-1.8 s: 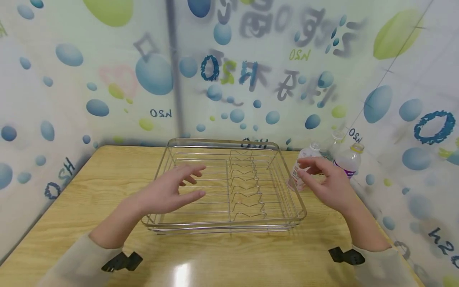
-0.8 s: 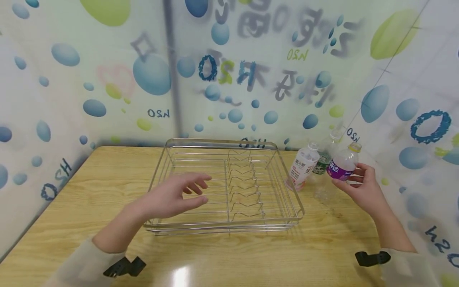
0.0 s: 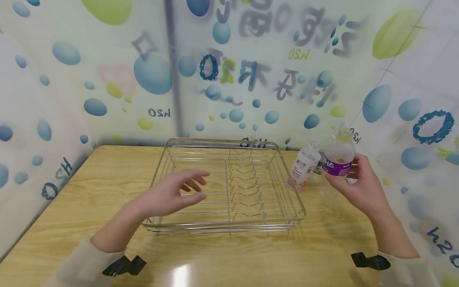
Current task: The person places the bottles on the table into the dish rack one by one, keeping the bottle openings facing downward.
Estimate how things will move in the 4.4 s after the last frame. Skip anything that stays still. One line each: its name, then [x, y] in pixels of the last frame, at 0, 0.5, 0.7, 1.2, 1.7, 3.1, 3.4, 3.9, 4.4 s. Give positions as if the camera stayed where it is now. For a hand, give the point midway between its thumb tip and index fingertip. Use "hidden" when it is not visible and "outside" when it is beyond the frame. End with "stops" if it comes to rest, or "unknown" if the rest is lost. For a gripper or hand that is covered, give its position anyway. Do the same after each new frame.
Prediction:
clear bottle with purple label: [336, 171] [297, 163] [285, 165] [261, 175] [242, 185] [228, 174] [229, 167] [224, 155] [222, 152]
left hand: [204, 185] [203, 179] [203, 180] [205, 173] [224, 184] [207, 179] [210, 175] [209, 171] [211, 168]
right hand: [331, 165] [291, 160] [277, 163] [254, 176] [238, 185] [257, 165] [255, 151] [244, 146] [221, 155]

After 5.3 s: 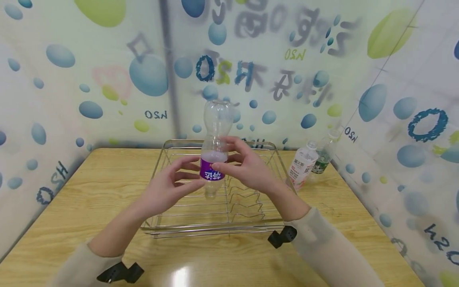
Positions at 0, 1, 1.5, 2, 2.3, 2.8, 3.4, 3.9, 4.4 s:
clear bottle with purple label: [214, 151] [206, 127] [185, 125] [179, 136] [177, 141] [177, 146] [176, 149] stops
left hand: [197, 171] [145, 206] stops
right hand: [212, 152] [202, 127] [182, 124] [177, 133] [174, 138] [176, 142] [174, 147] [174, 150] [174, 151]

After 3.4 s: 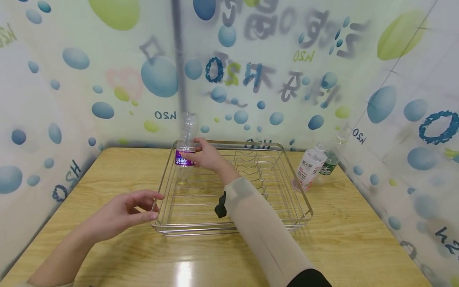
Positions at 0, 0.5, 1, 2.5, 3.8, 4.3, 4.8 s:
clear bottle with green label: [332, 159] [332, 159] [332, 159] [332, 159] [332, 159] [334, 157] [349, 152]
right hand: [183, 147] [183, 150] [183, 151] [284, 133] [335, 159] [326, 158] [343, 155]

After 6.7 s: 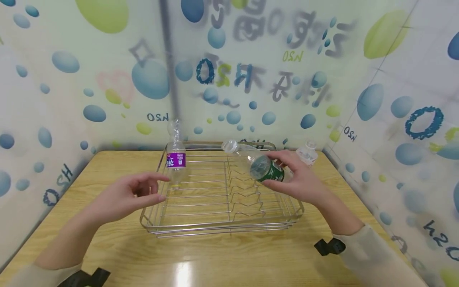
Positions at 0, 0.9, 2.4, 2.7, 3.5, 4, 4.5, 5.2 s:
clear bottle with green label: [257, 163] [238, 179] [225, 163] [227, 165] [226, 166] [224, 166] [220, 161] [221, 151]
left hand: [164, 190] [224, 180] [215, 177] [220, 180] [220, 173] [218, 174] [202, 177] [150, 202]
right hand: [260, 170] [237, 180] [240, 152] [230, 151] [227, 144] [224, 148] [220, 140] [222, 130]

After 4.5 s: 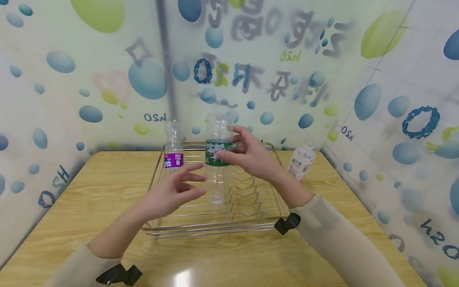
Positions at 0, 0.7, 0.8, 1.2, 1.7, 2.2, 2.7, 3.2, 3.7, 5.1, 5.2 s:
clear bottle with green label: [218, 161] [219, 152] [217, 150] [208, 139] [197, 133] [195, 137] [194, 146] stops
left hand: [200, 178] [147, 203] [148, 207] stops
right hand: [218, 140] [220, 131] [219, 129] [209, 120] [197, 115] [195, 121] [195, 131] [194, 135] [194, 137] [197, 135] [198, 131]

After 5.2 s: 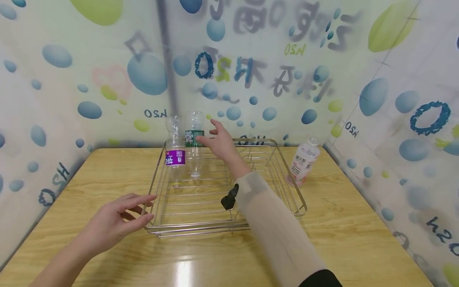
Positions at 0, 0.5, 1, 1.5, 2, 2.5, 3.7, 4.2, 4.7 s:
white and pink labelled tea bottle: [303, 162] [303, 162] [303, 162] [303, 162] [303, 162] [304, 163] [309, 155] [308, 139] [272, 145]
right hand: [200, 127] [213, 110] [268, 123] [314, 142] [325, 152] [309, 161] [304, 154] [303, 141] [270, 148]

